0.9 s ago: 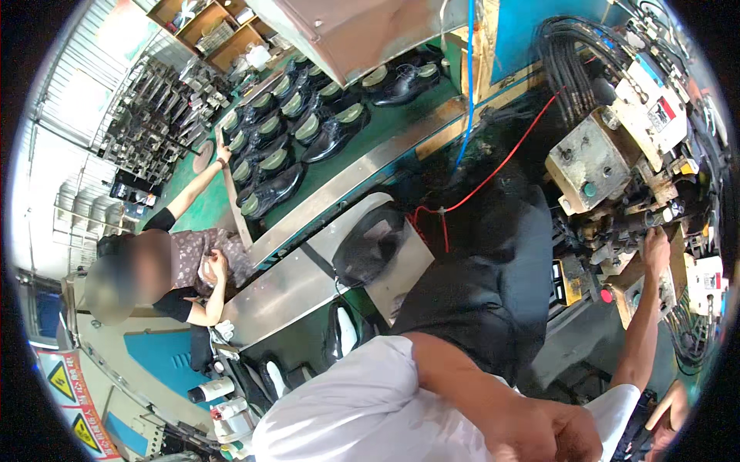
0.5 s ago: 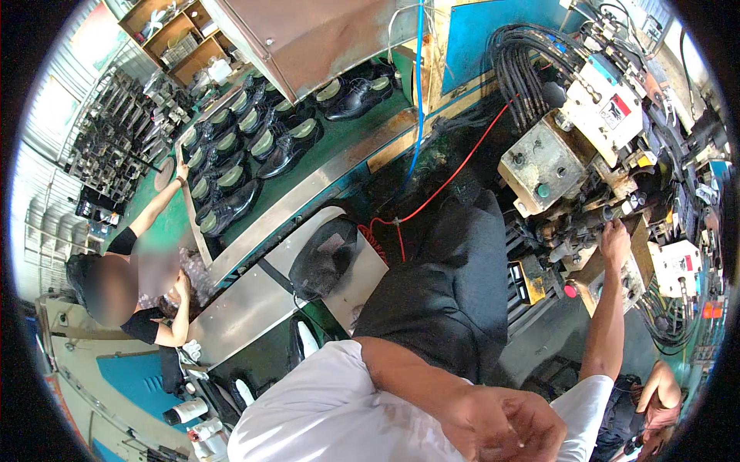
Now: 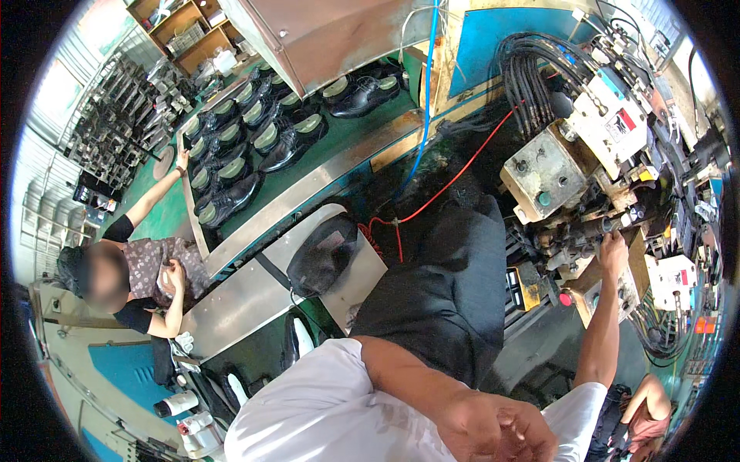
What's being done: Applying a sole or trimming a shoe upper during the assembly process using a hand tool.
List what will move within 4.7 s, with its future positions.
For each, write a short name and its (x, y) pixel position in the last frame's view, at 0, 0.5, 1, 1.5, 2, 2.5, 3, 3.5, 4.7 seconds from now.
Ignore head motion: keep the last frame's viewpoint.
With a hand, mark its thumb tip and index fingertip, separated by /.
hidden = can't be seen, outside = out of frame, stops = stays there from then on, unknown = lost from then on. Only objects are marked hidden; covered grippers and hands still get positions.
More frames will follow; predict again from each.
left hand: outside outside (523, 422)/(546, 428) (509, 357)/(515, 356) (517, 349)/(522, 348) stops

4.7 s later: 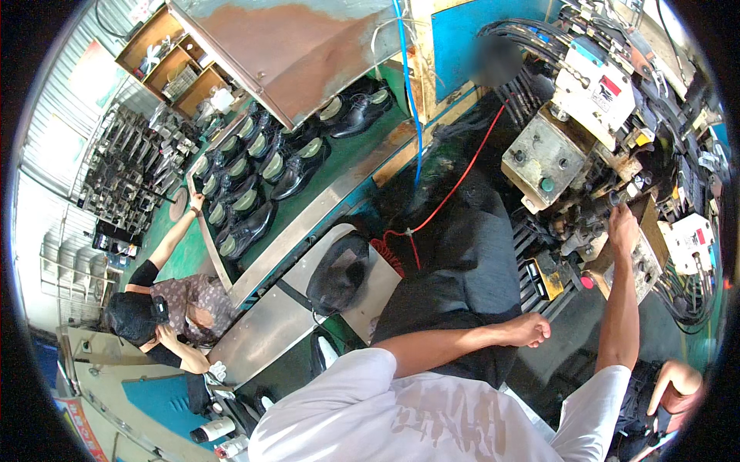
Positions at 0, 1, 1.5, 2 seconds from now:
left hand: (539, 338)/(545, 340) (520, 331)/(527, 332) (533, 346)/(537, 349) (530, 337)/(534, 340)
right hand: (616, 208)/(619, 210) (603, 206)/(601, 209) (611, 213)/(610, 221) (606, 206)/(607, 213)

